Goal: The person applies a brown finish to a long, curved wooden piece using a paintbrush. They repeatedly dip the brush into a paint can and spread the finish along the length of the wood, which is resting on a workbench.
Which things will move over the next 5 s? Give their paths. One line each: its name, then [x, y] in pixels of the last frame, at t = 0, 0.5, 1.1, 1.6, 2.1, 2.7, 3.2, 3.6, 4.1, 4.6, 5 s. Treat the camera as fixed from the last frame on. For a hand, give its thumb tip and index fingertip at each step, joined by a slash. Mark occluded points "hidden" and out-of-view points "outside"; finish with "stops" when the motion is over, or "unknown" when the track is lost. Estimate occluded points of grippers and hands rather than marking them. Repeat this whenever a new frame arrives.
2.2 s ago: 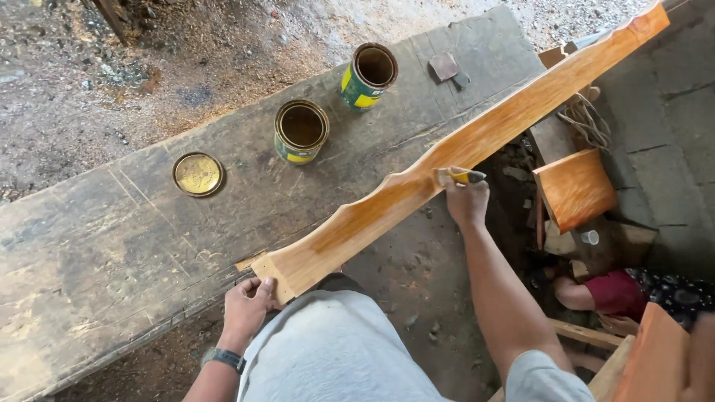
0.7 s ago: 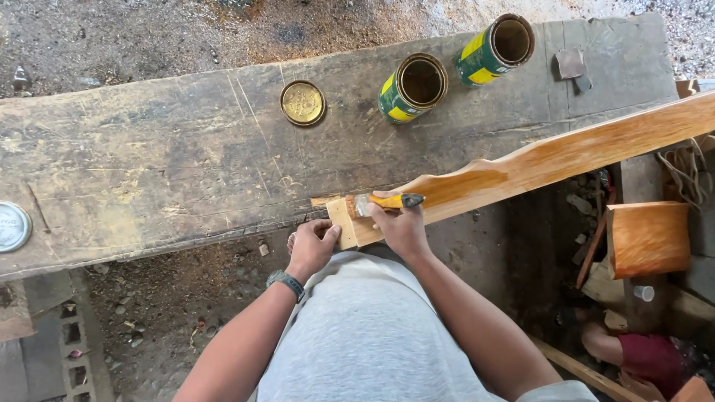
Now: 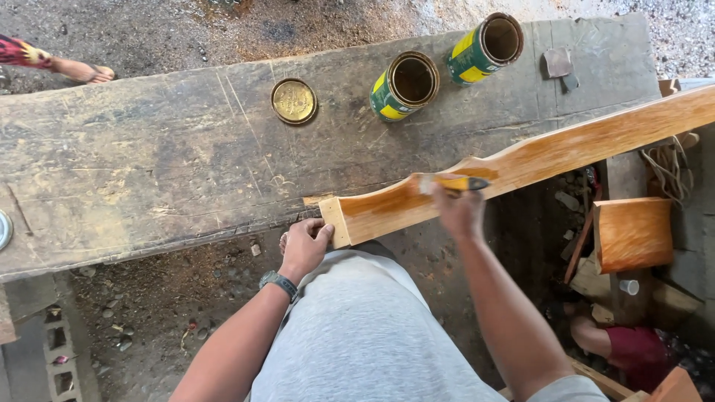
yellow-handled paintbrush: [449, 183] [383, 176] [373, 176] [394, 164] [396, 177] [382, 173] [380, 174] [416, 182] [394, 210] [385, 217] [448, 207]
right hand: [431, 188]/[440, 184] [371, 180]/[377, 176] [366, 178]/[371, 176] [393, 169]/[396, 167] [393, 181]/[396, 178] [372, 178]/[377, 173] [374, 178]/[380, 176] [407, 186]/[415, 179] [379, 212]/[390, 204] [373, 218]/[382, 208] [443, 203]/[447, 200]

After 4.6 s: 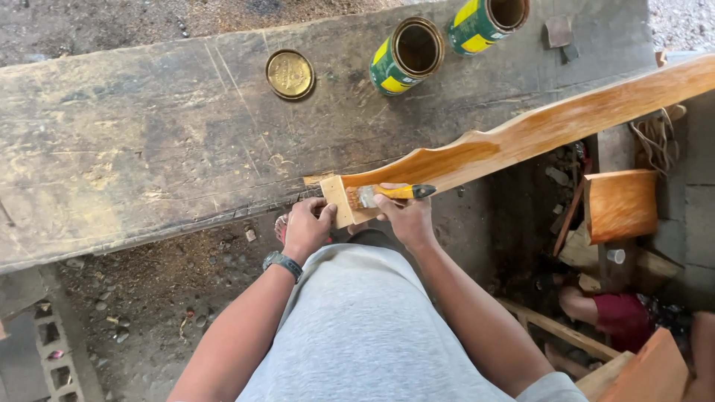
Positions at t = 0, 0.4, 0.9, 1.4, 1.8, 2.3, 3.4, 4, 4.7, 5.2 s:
yellow-handled paintbrush: [390, 194] [454, 182] [395, 212] [394, 211] [404, 209] [395, 227] [395, 195] [397, 198] [396, 220] [382, 206]
right hand: [377, 195]/[386, 185] [449, 177]/[453, 175] [381, 212]/[388, 202] [380, 213]/[387, 205] [392, 210]/[399, 201] [390, 219]/[395, 207] [379, 199]/[387, 190] [384, 200]/[390, 192] [384, 219]/[391, 209] [384, 208]/[385, 185]

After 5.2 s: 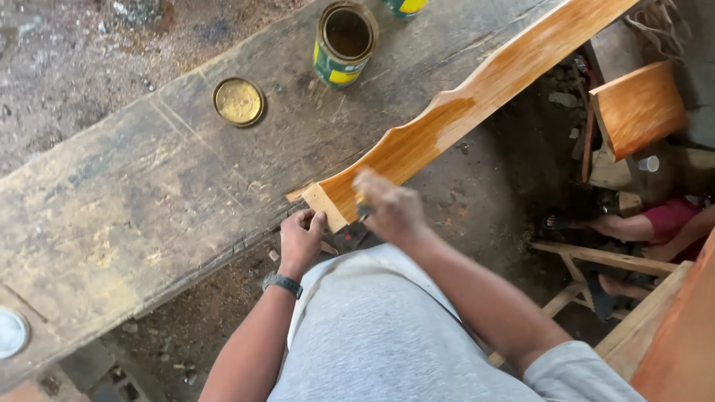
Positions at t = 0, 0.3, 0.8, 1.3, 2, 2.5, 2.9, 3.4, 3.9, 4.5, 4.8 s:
yellow-handled paintbrush: [363, 201] [362, 173] [352, 172] [456, 119] [457, 80] [450, 66] [473, 55] [516, 3] [547, 0] [486, 96] [473, 91]
long curved wooden piece: [489, 85] [495, 81] [493, 84] [497, 81] [498, 82] [498, 79] [511, 73] [501, 79] [497, 79] stops
left hand: [320, 212]/[320, 213] [323, 212]/[323, 211] [326, 211]/[323, 211] [326, 207]/[319, 208] [334, 211]/[334, 211] [334, 206]/[338, 208] [333, 210]/[323, 209] [334, 209]/[326, 208] [332, 208]/[319, 211] [333, 210]/[325, 212] [332, 212]/[326, 213]
right hand: [367, 202]/[358, 180] [353, 178]/[350, 169] [345, 176]/[344, 166] [452, 123]/[454, 118] [454, 87]/[456, 91] [450, 87]/[451, 78] [485, 58]/[479, 66] [519, 20]/[515, 17] [532, 21]/[536, 19] [488, 98]/[481, 99] [492, 89]/[482, 73]

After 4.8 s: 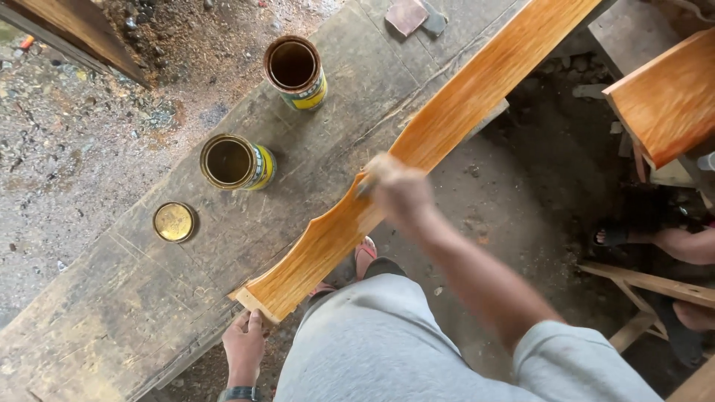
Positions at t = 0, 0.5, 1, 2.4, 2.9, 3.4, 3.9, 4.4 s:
yellow-handled paintbrush: [368, 182] [413, 183] [463, 158] [404, 188] [450, 142] [369, 190] [376, 184] [465, 144]
right hand: [388, 176]/[374, 162] [419, 180]/[407, 170] [443, 162]/[444, 155] [412, 187]/[396, 181] [435, 146]/[432, 143] [368, 197]/[362, 194] [382, 182]/[369, 171] [443, 144]/[442, 138]

